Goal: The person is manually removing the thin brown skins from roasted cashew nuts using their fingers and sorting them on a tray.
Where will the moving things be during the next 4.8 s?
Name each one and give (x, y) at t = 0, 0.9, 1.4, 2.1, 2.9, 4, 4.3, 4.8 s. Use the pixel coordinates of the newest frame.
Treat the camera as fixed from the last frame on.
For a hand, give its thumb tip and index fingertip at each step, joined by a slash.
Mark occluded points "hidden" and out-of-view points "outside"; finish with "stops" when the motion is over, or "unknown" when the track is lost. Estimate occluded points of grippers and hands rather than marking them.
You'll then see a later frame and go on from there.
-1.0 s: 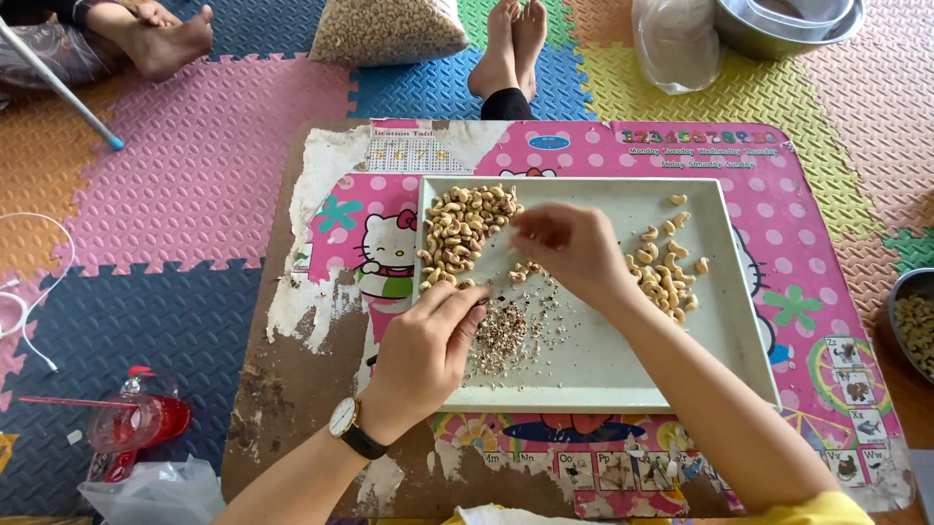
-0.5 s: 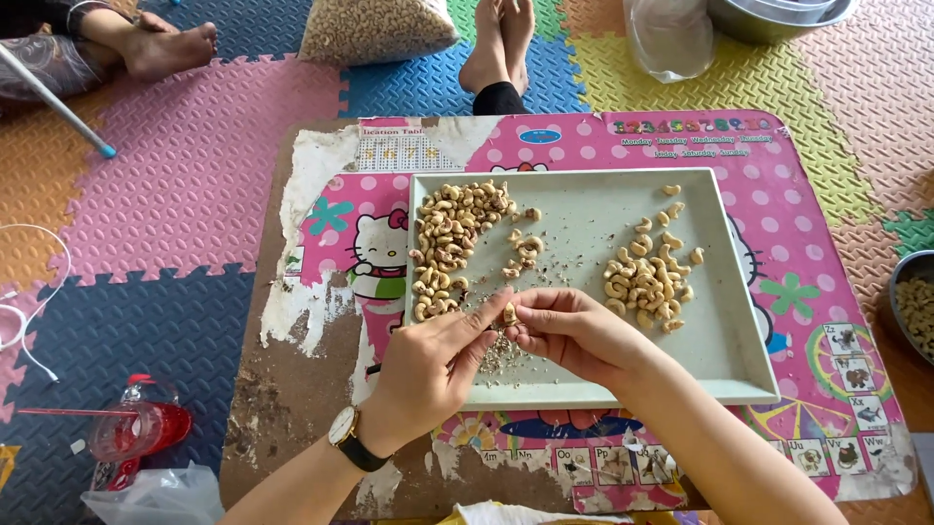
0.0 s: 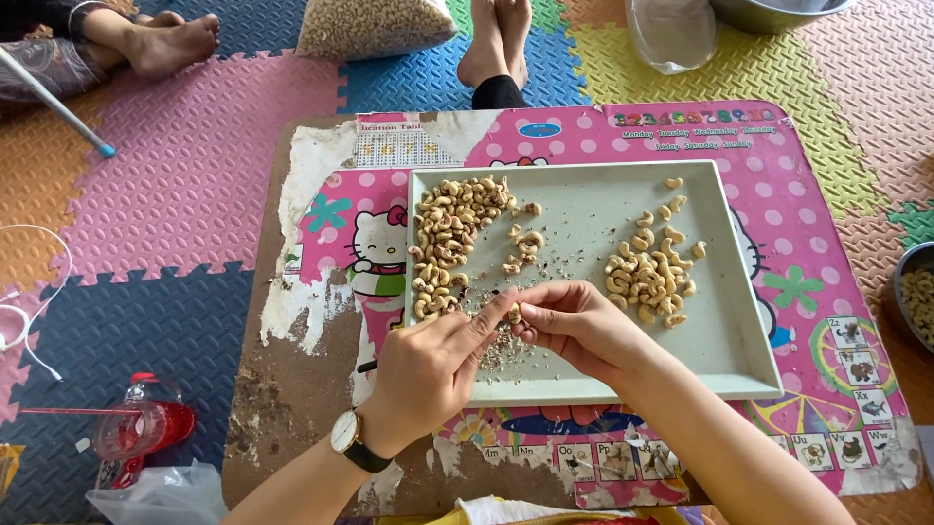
right hand: (529, 311)/(514, 302) (527, 314)/(513, 304) (528, 314)/(510, 307) (524, 311)/(508, 304) (519, 321)/(505, 310) (522, 318)/(505, 307) (523, 318)/(507, 306) (545, 308)/(527, 280)

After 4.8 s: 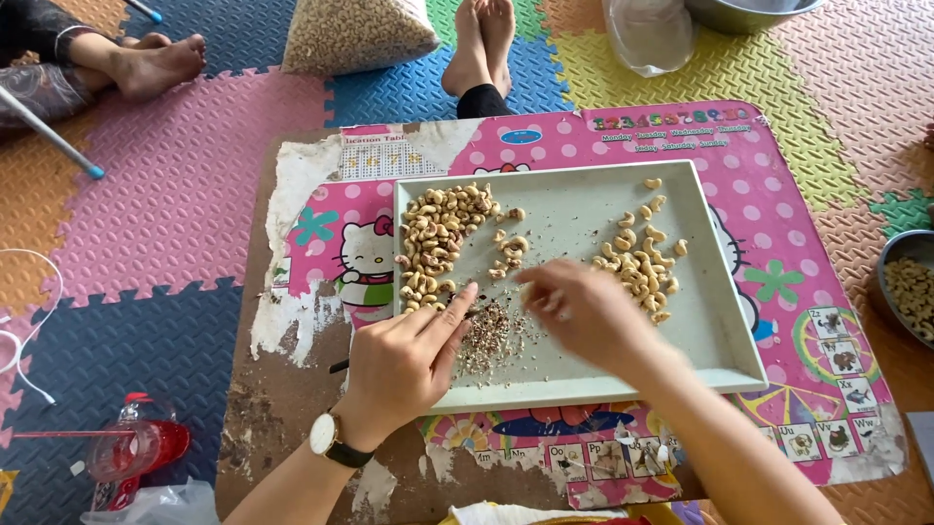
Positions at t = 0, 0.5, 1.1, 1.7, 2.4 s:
cashew nut: (518, 242) (517, 240) (503, 263) (487, 292) (485, 306)
right hand: (532, 308)/(514, 281) (528, 236)/(523, 230) (476, 260)/(480, 246) (503, 297)/(492, 283) (497, 301)/(485, 303)

